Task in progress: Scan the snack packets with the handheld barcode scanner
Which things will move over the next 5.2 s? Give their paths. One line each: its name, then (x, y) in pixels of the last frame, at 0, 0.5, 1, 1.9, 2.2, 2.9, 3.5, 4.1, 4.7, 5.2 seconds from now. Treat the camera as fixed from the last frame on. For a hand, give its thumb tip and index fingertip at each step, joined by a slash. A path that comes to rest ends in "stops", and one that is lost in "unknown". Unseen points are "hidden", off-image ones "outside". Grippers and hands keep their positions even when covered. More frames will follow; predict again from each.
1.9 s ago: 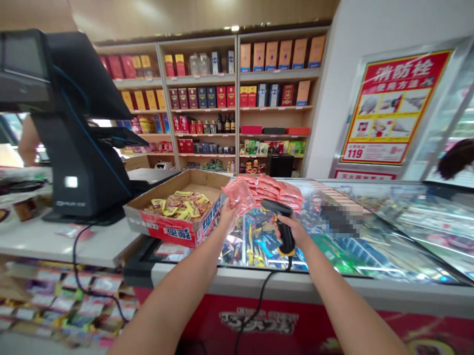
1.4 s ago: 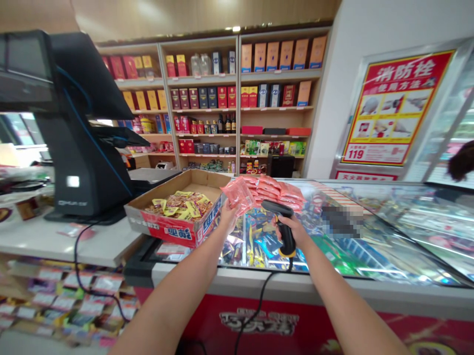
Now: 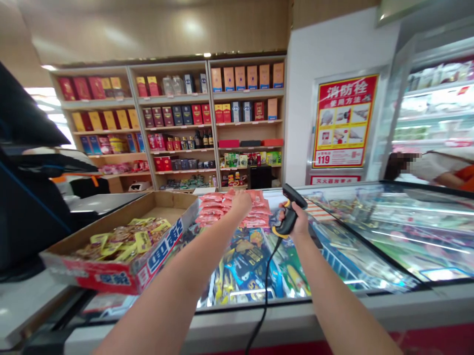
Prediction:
black handheld barcode scanner: (290, 210) (277, 216) (224, 221) (234, 224) (232, 226) (228, 231) (226, 236) (230, 228) stops
yellow-edged snack packet: hidden hidden hidden (182, 213) (192, 227) (190, 226) (189, 226) (196, 237) (192, 239) (192, 239)
left hand: (251, 200)/(251, 203) (188, 211)/(183, 213) (154, 246)/(154, 234) (195, 210)/(192, 208) (203, 224)/(200, 222) (202, 225)/(202, 221) (202, 225)/(205, 222) (201, 232)/(202, 221) (158, 245)/(157, 234) (165, 221)/(163, 220)
right hand: (292, 201)/(285, 205) (275, 209)/(273, 211) (217, 217)/(218, 219) (227, 220)/(228, 222) (226, 221)/(227, 222) (218, 228)/(220, 230) (215, 232)/(218, 236) (222, 223)/(224, 226) stops

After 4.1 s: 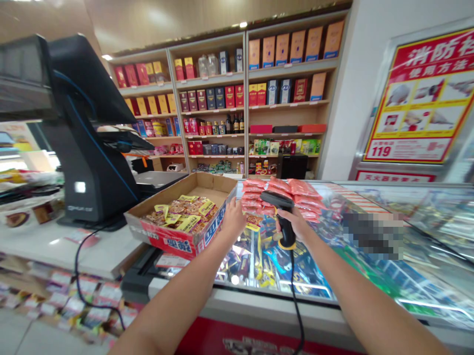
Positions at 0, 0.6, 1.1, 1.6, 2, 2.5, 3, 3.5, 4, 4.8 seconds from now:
yellow-edged snack packet: hidden hidden (208, 204) (229, 201) (250, 197) (238, 199) (237, 199) (254, 212) (264, 221) (264, 221)
yellow-edged snack packet: hidden hidden hidden hidden hidden hidden hidden hidden (206, 207) (230, 193)
left hand: (245, 216)/(245, 205) (205, 222)/(204, 211) (209, 200)/(208, 199) unknown

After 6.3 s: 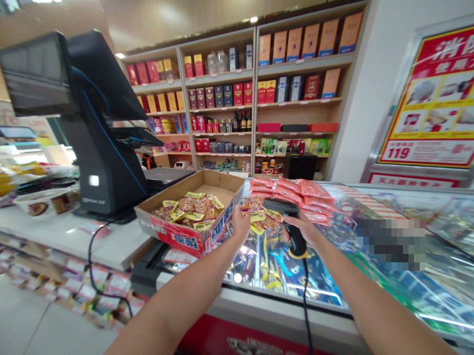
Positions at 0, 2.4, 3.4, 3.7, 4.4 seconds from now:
black handheld barcode scanner: (290, 225) (291, 231) (292, 232) (299, 215) (299, 215)
yellow-edged snack packet: (255, 209) (244, 223) (243, 222) (246, 225) (252, 232)
right hand: (282, 217)/(281, 220) (282, 224)/(276, 224) (282, 224)/(278, 226) (294, 206)/(289, 211) (294, 205)/(290, 210)

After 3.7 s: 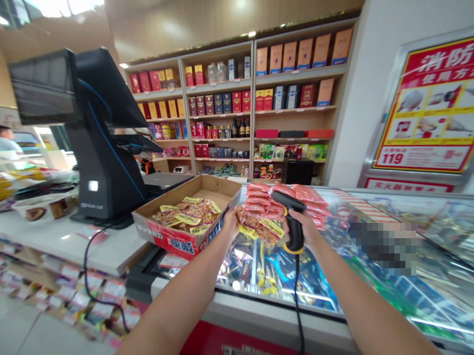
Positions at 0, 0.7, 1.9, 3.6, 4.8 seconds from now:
black handheld barcode scanner: (293, 220) (292, 220) (281, 246) (293, 236) (279, 225)
yellow-edged snack packet: hidden (211, 206) (245, 213) (250, 225) hidden
right hand: (287, 211)/(283, 216) (288, 210)/(284, 215) (266, 235)/(268, 244) (288, 224)/(284, 230) (271, 218)/(270, 222)

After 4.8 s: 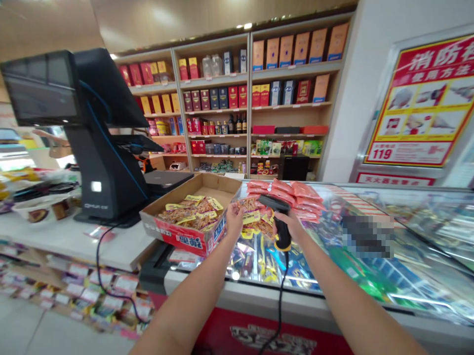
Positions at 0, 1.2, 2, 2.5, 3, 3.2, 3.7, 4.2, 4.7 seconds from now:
black handheld barcode scanner: (280, 220) (289, 220) (331, 231) (293, 226) (282, 221) (283, 216) (285, 228) (285, 229) (307, 209)
yellow-edged snack packet: (250, 210) (247, 211) (282, 222) (273, 225) hidden hidden hidden hidden hidden
yellow-edged snack packet: hidden hidden hidden (208, 205) (212, 194) (236, 185) (252, 205) (252, 205) (258, 211)
left hand: (246, 207)/(240, 206) (247, 211)/(240, 208) (272, 206)/(272, 204) (213, 196)/(204, 197) (214, 194)/(210, 188) (236, 192)/(230, 182) (251, 210)/(250, 208) (250, 210)/(250, 208) (256, 209)/(253, 206)
right hand: (273, 213)/(272, 217) (283, 212)/(281, 217) (326, 220)/(318, 224) (285, 215)/(281, 220) (276, 212)/(273, 218) (277, 209)/(276, 213) (276, 221)/(275, 222) (275, 222)/(274, 226) (307, 202)/(297, 205)

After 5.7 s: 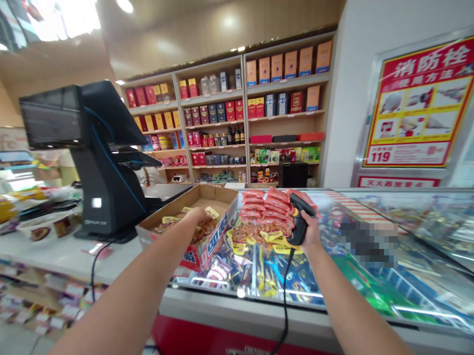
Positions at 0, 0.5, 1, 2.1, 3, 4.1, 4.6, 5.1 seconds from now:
black handheld barcode scanner: (300, 218) (296, 220) (293, 222) (270, 241) (299, 219) (287, 224) stops
yellow-edged snack packet: (206, 215) (206, 207) (247, 212) (235, 229) (251, 225) (243, 237) stops
left hand: (213, 217)/(205, 212) (206, 211)/(203, 203) (245, 207)/(239, 203) (242, 223)/(238, 230) (246, 219)/(244, 223) unknown
right hand: (301, 210)/(293, 214) (296, 211)/(288, 215) (291, 213)/(284, 218) (264, 233)/(257, 235) (297, 210)/(290, 215) (285, 216)/(280, 220) stops

